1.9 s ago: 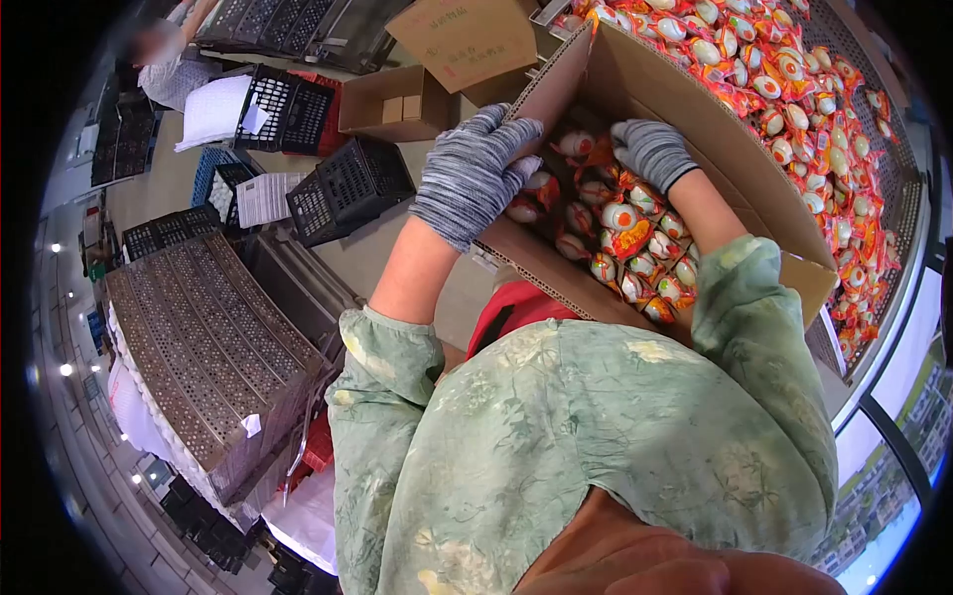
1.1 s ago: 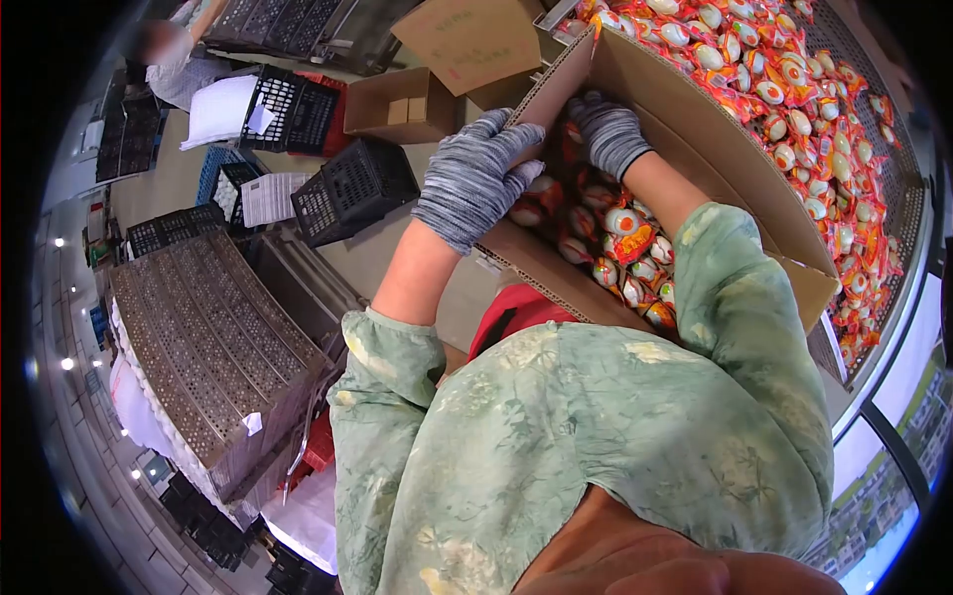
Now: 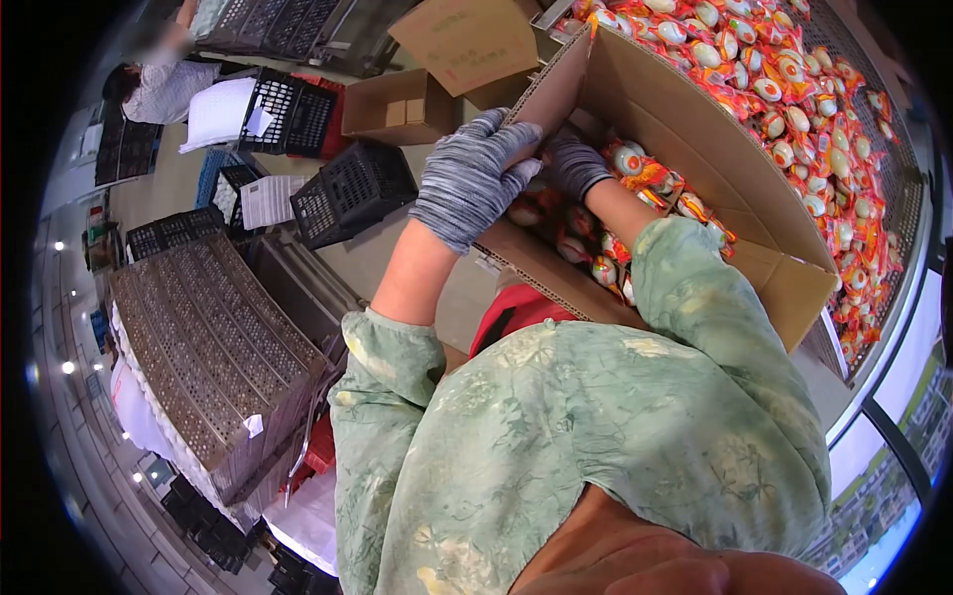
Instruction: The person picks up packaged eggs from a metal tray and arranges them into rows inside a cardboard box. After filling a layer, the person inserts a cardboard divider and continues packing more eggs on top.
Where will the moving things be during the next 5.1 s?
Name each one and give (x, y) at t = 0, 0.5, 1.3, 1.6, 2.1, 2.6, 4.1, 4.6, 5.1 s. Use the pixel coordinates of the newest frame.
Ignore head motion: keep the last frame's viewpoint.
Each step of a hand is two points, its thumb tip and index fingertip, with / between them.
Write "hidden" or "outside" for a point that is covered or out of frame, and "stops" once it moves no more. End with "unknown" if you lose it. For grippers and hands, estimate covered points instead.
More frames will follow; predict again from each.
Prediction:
egg in orange-red wrapper: (628, 159) (628, 159) (628, 159) hidden hidden hidden (608, 159) (614, 169) (617, 168)
right hand: (541, 165)/(541, 143) (553, 182)/(552, 155) (532, 149)/(530, 130) (607, 151)/(612, 135) (553, 133)/(551, 120) (546, 162)/(541, 127) (608, 172)/(626, 143) (614, 187)/(624, 157) (608, 175)/(614, 147)

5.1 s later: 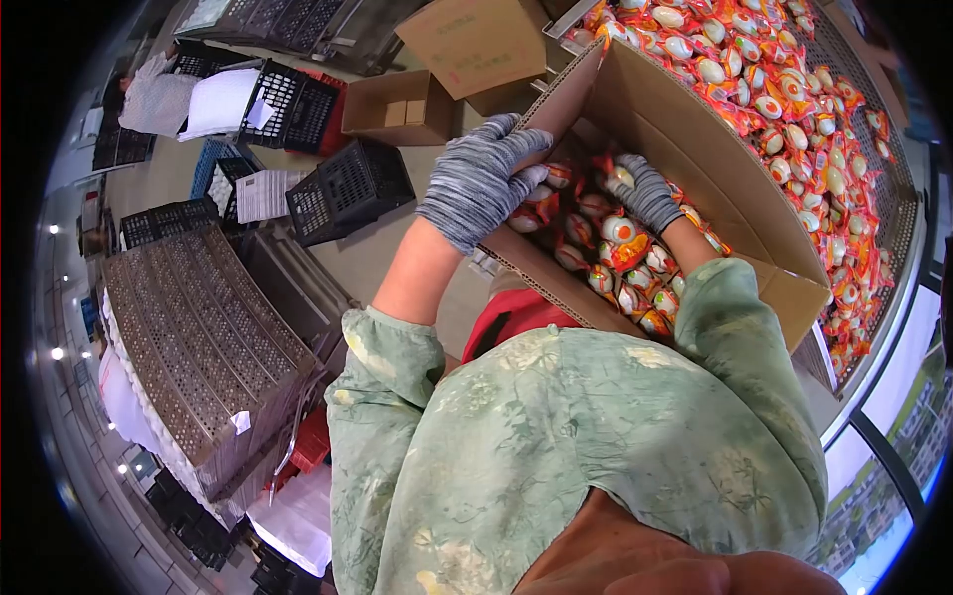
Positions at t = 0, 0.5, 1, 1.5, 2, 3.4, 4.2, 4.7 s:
egg in orange-red wrapper: (621, 178) (621, 190) (614, 159) hidden hidden (580, 152) stops
egg in orange-red wrapper: (619, 232) (619, 232) (619, 232) (619, 232) (619, 232) (621, 177) (611, 181) (611, 181)
right hand: (609, 184)/(616, 158) (623, 175)/(628, 150) (610, 180)/(625, 150) (582, 148)/(579, 139) (575, 151)/(565, 140) (615, 195)/(622, 159) (620, 256)/(607, 215) (634, 264)/(613, 226)

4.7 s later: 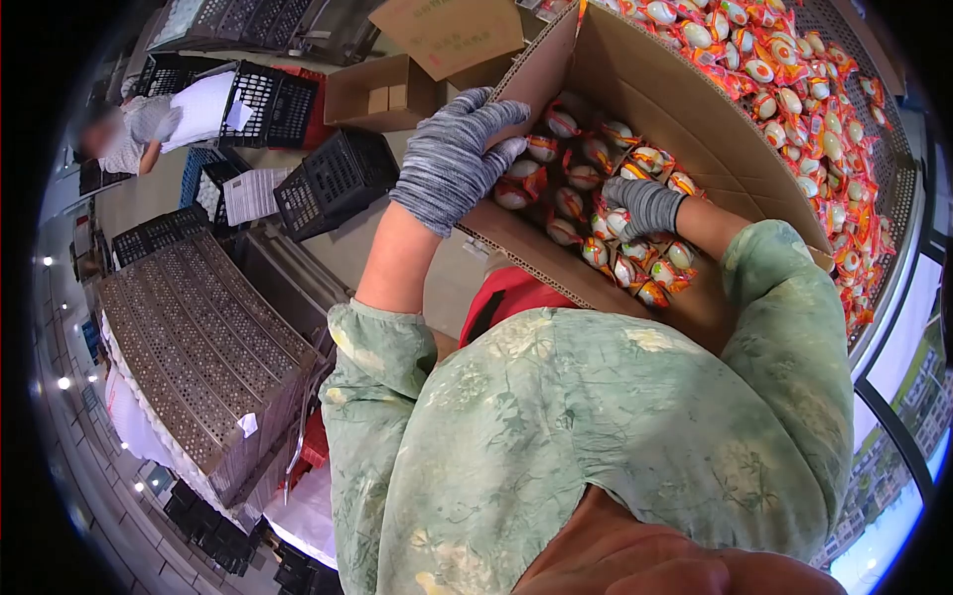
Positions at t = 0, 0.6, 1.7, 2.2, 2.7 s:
left hand: (514, 144)/(512, 112) (515, 144)/(513, 111) (517, 146)/(514, 112) (512, 146)/(514, 111) (520, 143)/(507, 72)
right hand: (628, 236)/(604, 198) (633, 220)/(617, 195) (580, 100)/(583, 88) (568, 105)/(572, 93) (829, 205)/(828, 178)

